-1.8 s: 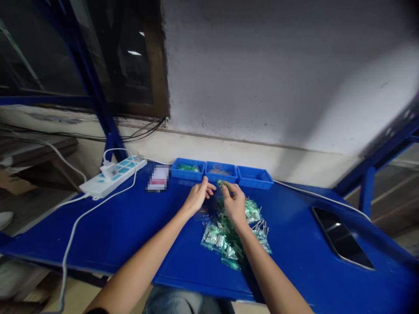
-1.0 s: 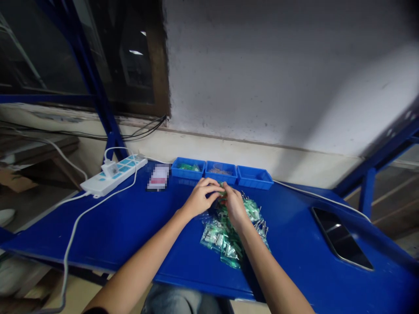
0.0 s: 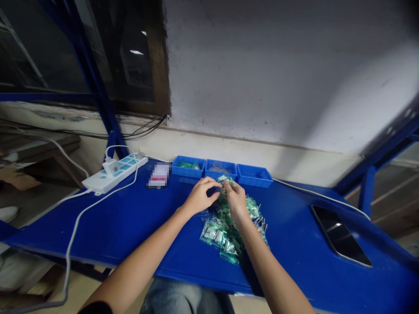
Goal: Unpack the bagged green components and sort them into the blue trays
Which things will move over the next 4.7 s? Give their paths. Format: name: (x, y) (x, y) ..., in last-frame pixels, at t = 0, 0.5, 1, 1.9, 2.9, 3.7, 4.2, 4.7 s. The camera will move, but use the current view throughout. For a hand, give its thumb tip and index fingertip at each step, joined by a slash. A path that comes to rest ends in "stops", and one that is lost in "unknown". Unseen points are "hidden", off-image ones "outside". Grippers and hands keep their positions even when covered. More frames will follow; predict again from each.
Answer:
small bag of green components: (223, 182) (195, 166) hidden hidden hidden hidden hidden hidden
pile of green component bags: (231, 226) (231, 226) (231, 226) (231, 226) (214, 206) (212, 210) stops
left hand: (219, 190)/(222, 187) (196, 164)/(193, 161) (202, 161)/(195, 163) (213, 184)/(215, 186) (202, 216)/(212, 193) (203, 189)/(207, 188) (206, 192)/(211, 193) (207, 192)/(212, 192)
right hand: (225, 180)/(220, 183) (224, 193)/(214, 180) (221, 186)/(217, 182) (222, 185)/(217, 186) (216, 224)/(223, 190) (218, 194)/(224, 203) (220, 192)/(228, 202) (220, 187)/(220, 194)

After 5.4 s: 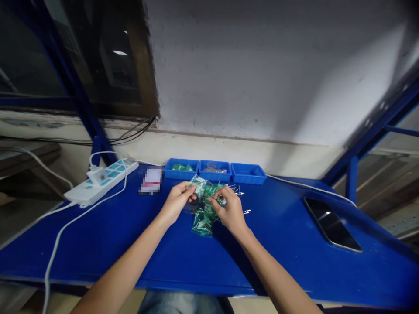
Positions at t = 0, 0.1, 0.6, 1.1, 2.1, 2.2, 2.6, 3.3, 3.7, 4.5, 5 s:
small bag of green components: (198, 186) (194, 181) (206, 198) (209, 195) (208, 195) (207, 194) (213, 193) (208, 195) (210, 194) (207, 196) (213, 195)
left hand: (199, 187)/(198, 188) (197, 186)/(195, 183) (204, 195)/(205, 194) (199, 184)/(207, 194) (201, 186)/(207, 197) (202, 187)/(207, 197) (207, 197)/(208, 197) (204, 189)/(209, 198) (207, 197)/(205, 195) (202, 188)/(206, 198) (206, 196)/(210, 192)
right hand: (211, 198)/(214, 200) (211, 197)/(217, 202) (214, 193)/(210, 192) (218, 196)/(215, 197) (216, 196)/(215, 196) (217, 198)/(213, 197) (220, 187)/(216, 200) (217, 199)/(214, 199) (219, 193)/(214, 197) (217, 200)/(212, 198) (225, 184)/(214, 198)

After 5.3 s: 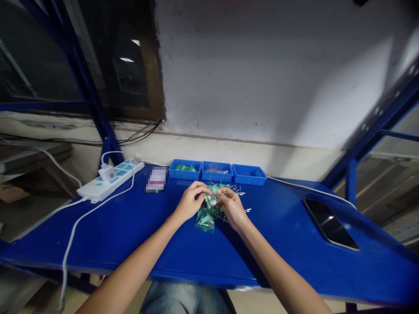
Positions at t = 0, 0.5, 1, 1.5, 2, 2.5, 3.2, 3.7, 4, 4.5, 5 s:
left hand: (203, 194)/(212, 195) (197, 195)/(200, 196) (198, 198)/(200, 202) (205, 191)/(207, 190) (204, 197)/(204, 196) (201, 195)/(207, 194) (204, 191)/(206, 191) (205, 181)/(211, 190) (206, 187)/(204, 195) (207, 196)/(212, 199) (206, 190)/(208, 198)
right hand: (215, 193)/(218, 194) (218, 192)/(220, 193) (218, 196)/(219, 195) (216, 197)/(215, 199) (217, 188)/(212, 194) (213, 196)/(214, 195) (214, 188)/(208, 197) (219, 189)/(223, 191) (211, 200)/(206, 202) (220, 187)/(218, 196) (215, 196)/(216, 198)

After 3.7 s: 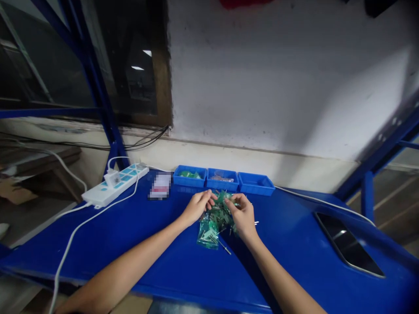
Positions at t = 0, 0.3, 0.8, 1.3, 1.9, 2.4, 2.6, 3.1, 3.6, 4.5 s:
small bag of green components: (221, 203) (212, 206) (220, 208) (217, 207) (217, 202) (218, 200) (216, 202) (217, 207) stops
left hand: (212, 191)/(217, 200) (212, 197)/(210, 205) (213, 207)/(218, 210) (212, 200)/(214, 209) (211, 201)/(211, 204) (205, 202)/(211, 196) (201, 203)/(208, 194) (207, 207)/(216, 198) (214, 205)/(215, 193) (207, 191)/(218, 207)
right hand: (226, 200)/(229, 202) (217, 212)/(212, 213) (227, 198)/(224, 207) (222, 207)/(222, 210) (228, 202)/(223, 202) (228, 205)/(230, 197) (226, 208)/(224, 207) (227, 209)/(222, 208) (222, 214)/(219, 211) (226, 206)/(225, 207)

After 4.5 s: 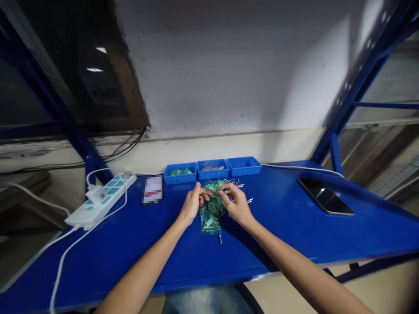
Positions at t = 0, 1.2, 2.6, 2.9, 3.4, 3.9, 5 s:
left hand: (199, 183)/(213, 195) (206, 190)/(211, 195) (207, 189)/(207, 189) (210, 193)/(215, 193) (204, 185)/(210, 194) (214, 197)/(217, 194) (216, 198)/(218, 197)
right hand: (220, 192)/(219, 193) (221, 193)/(222, 193) (221, 191)/(216, 192) (223, 184)/(220, 195) (221, 196)/(214, 193) (220, 186)/(218, 193) (219, 190)/(217, 194)

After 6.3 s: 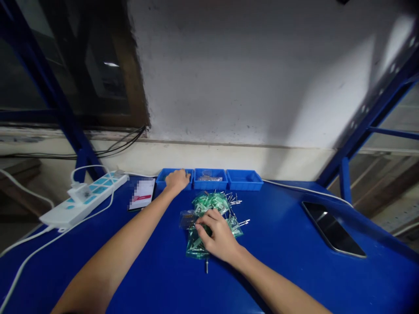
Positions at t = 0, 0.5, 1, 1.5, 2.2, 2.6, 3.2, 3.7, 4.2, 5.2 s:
clear bag of brown components: (187, 219) (188, 216) (201, 206) (209, 207) (213, 207) (208, 209) (209, 204) (208, 208) (204, 212) (207, 212)
left hand: (190, 175)/(185, 177) (185, 213)/(186, 212) (198, 203)/(198, 206) (201, 207)/(205, 208) (209, 213)/(210, 212) (206, 212)/(205, 217) (202, 208)/(203, 218) (205, 207)/(204, 212) (201, 207)/(199, 217) (201, 214)/(202, 215)
right hand: (199, 226)/(196, 226) (200, 233)/(196, 237) (210, 212)/(208, 212) (213, 207)/(214, 200) (217, 206)/(217, 208) (209, 212)/(208, 212) (216, 210)/(212, 211) (212, 219)/(202, 215) (211, 217)/(203, 216) (217, 204)/(209, 207)

